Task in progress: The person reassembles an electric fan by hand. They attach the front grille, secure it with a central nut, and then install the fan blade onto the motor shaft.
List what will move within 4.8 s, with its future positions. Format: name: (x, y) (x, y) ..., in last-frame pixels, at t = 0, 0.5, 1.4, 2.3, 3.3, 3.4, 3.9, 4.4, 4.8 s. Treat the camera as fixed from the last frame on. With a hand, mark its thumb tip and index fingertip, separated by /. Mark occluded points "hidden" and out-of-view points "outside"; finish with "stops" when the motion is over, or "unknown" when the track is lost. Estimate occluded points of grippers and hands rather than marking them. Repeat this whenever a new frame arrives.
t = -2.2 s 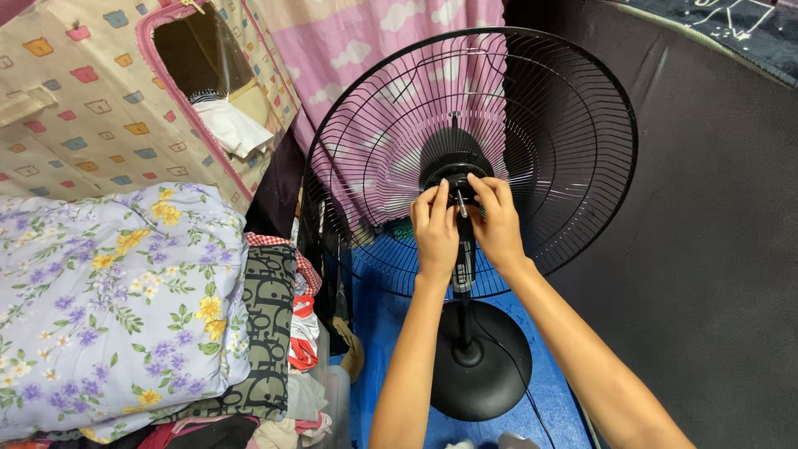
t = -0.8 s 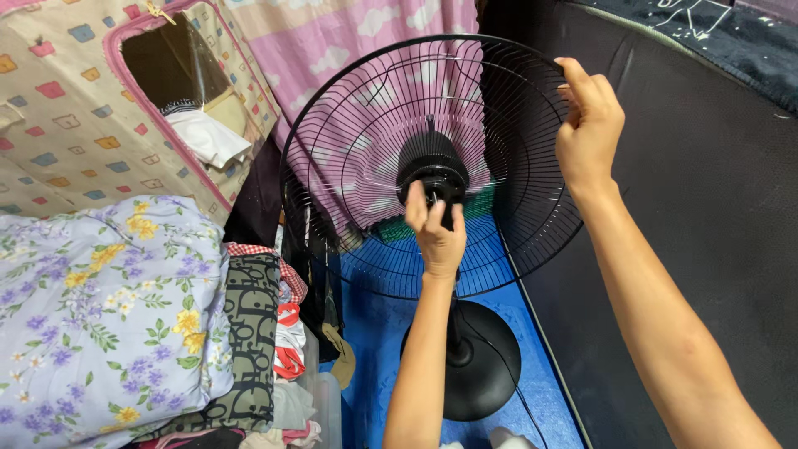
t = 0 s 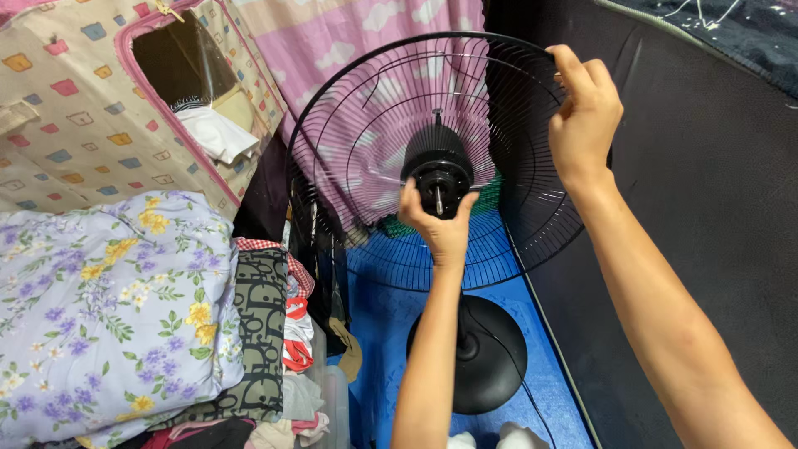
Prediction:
round black wire fan grille: (439, 163) (439, 166) (437, 162) (437, 163) (448, 155) (446, 155) (451, 156) stops
left hand: (474, 196)/(414, 191) (445, 200)/(435, 176) (453, 191)/(432, 171) (450, 206)/(427, 183) (332, 117)/(313, 107) (331, 117)/(314, 110) (333, 122)/(314, 111) (330, 124)/(309, 111) (330, 125)/(313, 116)
right hand: (574, 97)/(553, 49) (574, 99)/(551, 53) (568, 87)/(546, 46) (568, 94)/(548, 49) (438, 208)/(432, 174) (438, 201)/(428, 167) (417, 192)/(450, 172) (433, 204)/(431, 168) (422, 188)/(458, 171)

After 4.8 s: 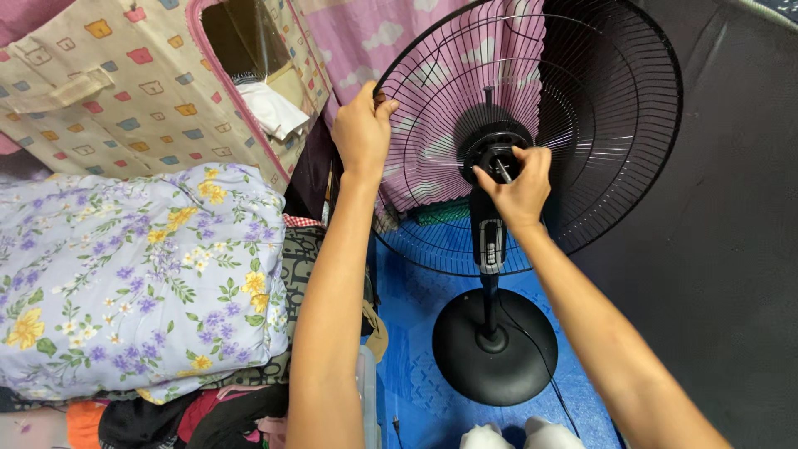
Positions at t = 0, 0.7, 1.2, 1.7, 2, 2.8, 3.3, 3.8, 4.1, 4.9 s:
right hand: (478, 168)/(517, 153) (470, 170)/(504, 141) (488, 177)/(505, 144) (484, 177)/(507, 144) (479, 166)/(512, 149) (489, 177)/(507, 143) (469, 173)/(512, 146) (474, 166)/(512, 156) (475, 152)/(512, 159) (482, 170)/(509, 142)

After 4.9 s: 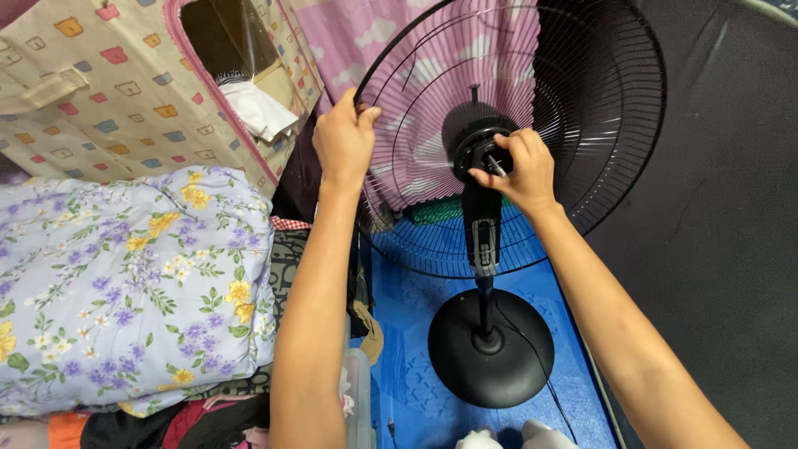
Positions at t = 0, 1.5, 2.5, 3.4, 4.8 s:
right hand: (474, 169)/(501, 140) (464, 182)/(508, 142) (481, 172)/(490, 132) (463, 154)/(507, 144) (466, 158)/(503, 146)

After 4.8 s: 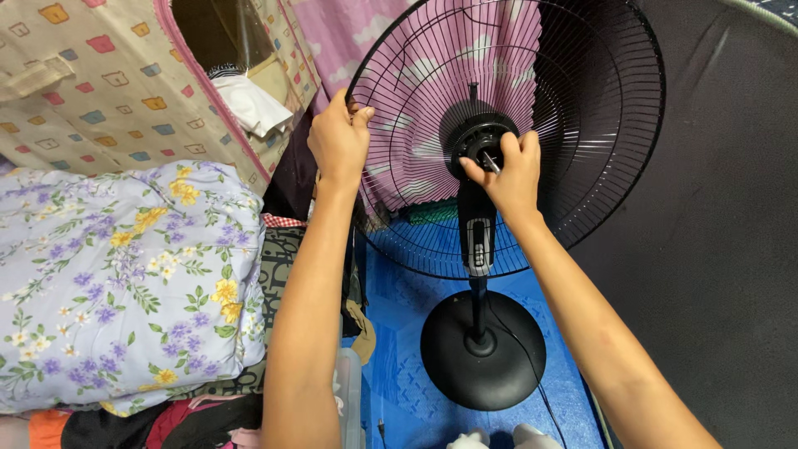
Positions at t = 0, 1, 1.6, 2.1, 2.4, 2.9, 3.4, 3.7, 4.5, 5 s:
black plastic locking nut: (486, 156) (488, 157) (494, 158) (490, 163) (492, 161) (493, 162) (493, 161) (491, 163) (478, 183) (478, 183)
round black wire fan grille: (501, 130) (504, 133) (512, 133) (508, 135) (507, 134) (507, 135) (510, 134) (510, 134) (494, 157) (497, 155)
left hand: (370, 109)/(355, 98) (374, 112)/(358, 102) (377, 118)/(362, 107) (373, 117)/(357, 111) (374, 118)/(358, 113) (373, 116)/(358, 103) (374, 116)/(358, 108) (373, 118)/(355, 110) (359, 126)/(345, 132) (334, 154)/(330, 153)
right hand: (465, 161)/(503, 150) (462, 156)/(502, 146) (469, 148)/(508, 155) (473, 185)/(503, 142) (470, 176)/(501, 142) (464, 171)/(504, 145) (463, 165)/(505, 152) (463, 162)/(503, 155) (633, 176)/(688, 164) (650, 173)/(642, 167)

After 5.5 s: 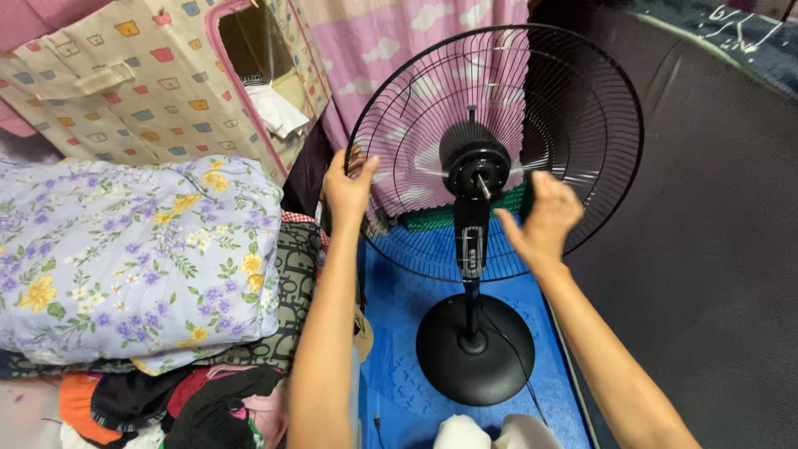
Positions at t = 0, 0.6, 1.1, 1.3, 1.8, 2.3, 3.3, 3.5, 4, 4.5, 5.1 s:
round black wire fan grille: (493, 153) (495, 153) (499, 150) (499, 151) (503, 156) (510, 150) (507, 147) (511, 145) (514, 143) (514, 147) (502, 147)
left hand: (374, 158)/(359, 149) (370, 157)/(360, 157) (371, 157)/(362, 156) (371, 159)/(363, 158) (373, 163)/(366, 160) (377, 159)/(371, 157) (376, 164)/(373, 162) (377, 162)/(373, 160) (378, 162)/(377, 160) (377, 164)/(374, 162) (372, 163)/(368, 161)
right hand: (498, 212)/(540, 173) (465, 191)/(490, 161) (462, 187)/(496, 162) (462, 183)/(497, 161) (463, 184)/(500, 165) (467, 177)/(507, 164) (470, 186)/(493, 157) (468, 184)/(499, 155) (467, 176)/(508, 158) (468, 172)/(513, 164) (471, 190)/(493, 158)

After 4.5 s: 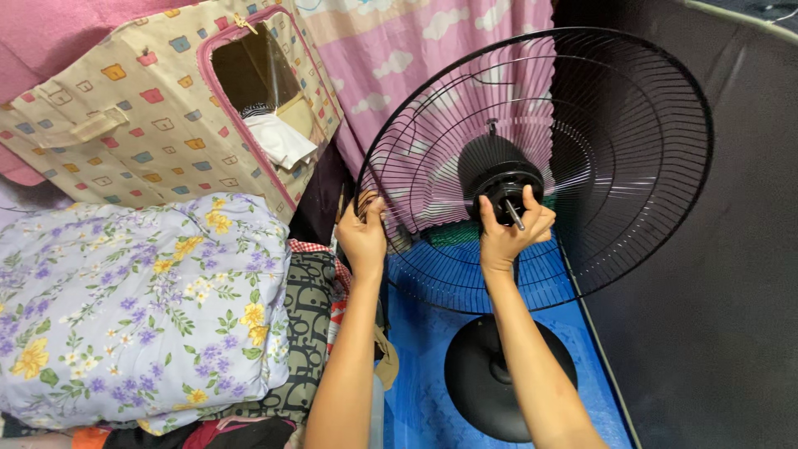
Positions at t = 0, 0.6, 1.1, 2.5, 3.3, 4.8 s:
round black wire fan grille: (529, 171) (515, 171) (518, 170) (522, 165) (519, 164) (514, 164)
right hand: (479, 198)/(529, 187) (484, 219)/(506, 184) (481, 216)/(510, 188) (484, 216)/(508, 182) (477, 207)/(523, 180) (488, 220)/(510, 180)

